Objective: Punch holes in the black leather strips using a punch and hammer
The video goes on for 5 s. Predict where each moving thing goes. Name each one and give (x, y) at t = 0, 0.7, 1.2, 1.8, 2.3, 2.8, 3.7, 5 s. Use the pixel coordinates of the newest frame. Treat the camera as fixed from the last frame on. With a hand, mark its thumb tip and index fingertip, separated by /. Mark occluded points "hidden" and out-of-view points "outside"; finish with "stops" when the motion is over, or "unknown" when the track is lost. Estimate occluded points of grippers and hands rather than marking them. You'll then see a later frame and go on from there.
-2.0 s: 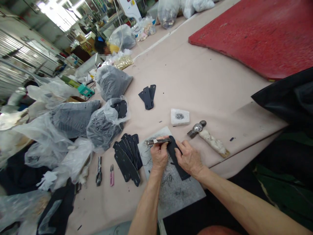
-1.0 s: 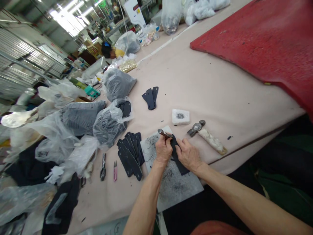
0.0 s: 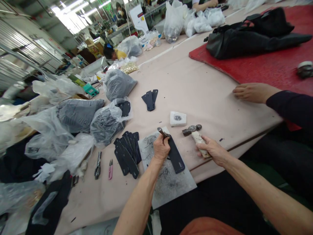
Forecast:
flat metal slot punch: (163, 133) (166, 131) (166, 130) (166, 134) (165, 132) (153, 130) (159, 152) (163, 151)
ball-peen hammer with white wrapped handle: (198, 139) (189, 101) (165, 64) (166, 131) (198, 135) (200, 137) stops
black leather strip: (175, 155) (175, 155) (175, 155) (175, 155) (175, 155) (174, 153) (172, 150) (169, 141)
left hand: (166, 138)/(168, 137) (167, 138)/(169, 137) (167, 139)/(169, 137) (167, 139)/(169, 137) (166, 138)/(168, 137) (160, 134)/(161, 134) (166, 156)/(168, 153) (170, 153)/(172, 150)
right hand: (196, 145)/(196, 139) (187, 121)/(187, 96) (164, 119)/(148, 79) (174, 138)/(157, 115) (199, 140)/(197, 131) (173, 150)/(175, 147) (177, 148)/(177, 146) (179, 156)/(177, 153)

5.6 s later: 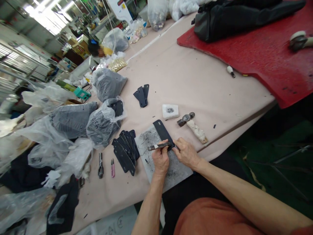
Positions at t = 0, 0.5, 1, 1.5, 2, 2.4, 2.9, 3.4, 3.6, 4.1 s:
flat metal slot punch: (159, 146) (162, 146) (160, 145) (166, 140) (163, 142) (163, 141) (160, 143) (166, 141) stops
right hand: (174, 148)/(172, 145) (175, 148)/(173, 145) (174, 147)/(173, 145) (175, 147)/(173, 145) (175, 148)/(173, 144) (175, 148)/(173, 145) (196, 131)/(198, 125) (194, 133)/(197, 129) (192, 133)/(196, 129) (189, 137)/(188, 130)

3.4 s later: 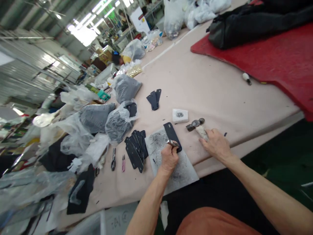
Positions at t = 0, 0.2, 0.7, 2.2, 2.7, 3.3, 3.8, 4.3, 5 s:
flat metal slot punch: (172, 143) (173, 141) (175, 138) (175, 140) (174, 139) (160, 139) (153, 146) (155, 154) (155, 154)
black leather strip: (173, 136) (173, 136) (173, 136) (173, 136) (173, 136) (171, 135) (170, 135) (167, 137) (164, 141)
left hand: (173, 146)/(175, 144) (173, 147)/(176, 145) (174, 147)/(176, 146) (173, 146)/(175, 146) (173, 146)/(175, 146) (165, 143)/(166, 143) (156, 154)/(157, 157) (168, 157)/(170, 153) (165, 160)/(168, 160)
right hand: (200, 136)/(203, 132) (198, 137)/(203, 133) (194, 140)/(195, 133) unknown

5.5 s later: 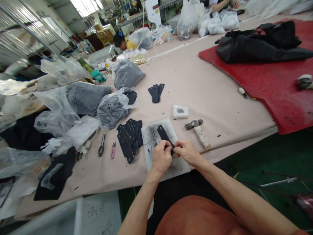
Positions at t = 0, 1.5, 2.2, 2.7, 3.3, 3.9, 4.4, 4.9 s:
black leather strip: (165, 138) (158, 140) (166, 143) (158, 141) (166, 143) (179, 140) (182, 141) (182, 141)
pink thread snips: (113, 151) (113, 151) (113, 151) (112, 160) (137, 128) (186, 150) (187, 156) (186, 157)
left hand: (169, 148)/(171, 150) (172, 157)/(177, 159) (182, 160)/(181, 153) unknown
right hand: (174, 150)/(174, 151) (174, 152)/(173, 152) (164, 140)/(165, 141) (104, 160)/(112, 150) (133, 133)/(137, 136) (188, 152)/(184, 149) (190, 156)/(188, 156) (190, 157)/(188, 155)

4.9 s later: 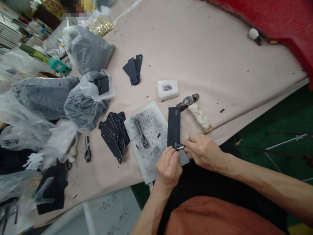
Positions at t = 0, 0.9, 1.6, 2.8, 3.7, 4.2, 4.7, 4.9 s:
flat metal slot punch: (141, 132) (141, 132) (141, 132) (141, 132) (142, 136) (148, 144) (150, 143) (150, 140)
black leather strip: (174, 129) (174, 128) (175, 128) (154, 124) (156, 124) stops
pink thread snips: (182, 147) (182, 147) (187, 146) (175, 124) (172, 123) stops
left hand: (174, 156)/(181, 154) (175, 157)/(181, 154) (170, 147)/(174, 147) (160, 129)/(165, 128) (153, 137)/(150, 134) (158, 140)/(157, 138) (159, 139)/(159, 136) (160, 137)/(161, 135)
right hand: (186, 148)/(183, 145) (186, 147)/(184, 147) (187, 148)/(185, 148) (172, 130)/(175, 133) (170, 131)/(174, 132) stops

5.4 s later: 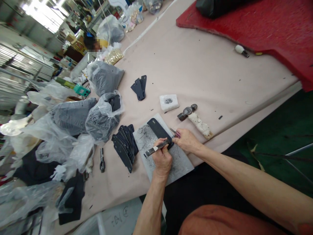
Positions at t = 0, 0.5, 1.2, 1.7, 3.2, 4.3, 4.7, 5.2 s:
flat metal slot punch: (157, 148) (156, 150) (154, 154) (151, 153) (164, 146) (168, 139) stops
ball-peen hammer with white wrapped handle: (197, 121) (197, 121) (197, 121) (197, 121) (197, 121) (164, 152) (169, 141) (181, 120)
pink thread snips: (175, 133) (175, 134) (175, 135) (176, 136) (177, 124) (155, 168) stops
right hand: (174, 139)/(177, 139) (174, 139)/(176, 139) (175, 139)/(176, 139) (174, 139)/(176, 139) (182, 130)/(179, 126) (176, 168)/(151, 142) (180, 164)/(154, 139) (184, 139)/(174, 121)

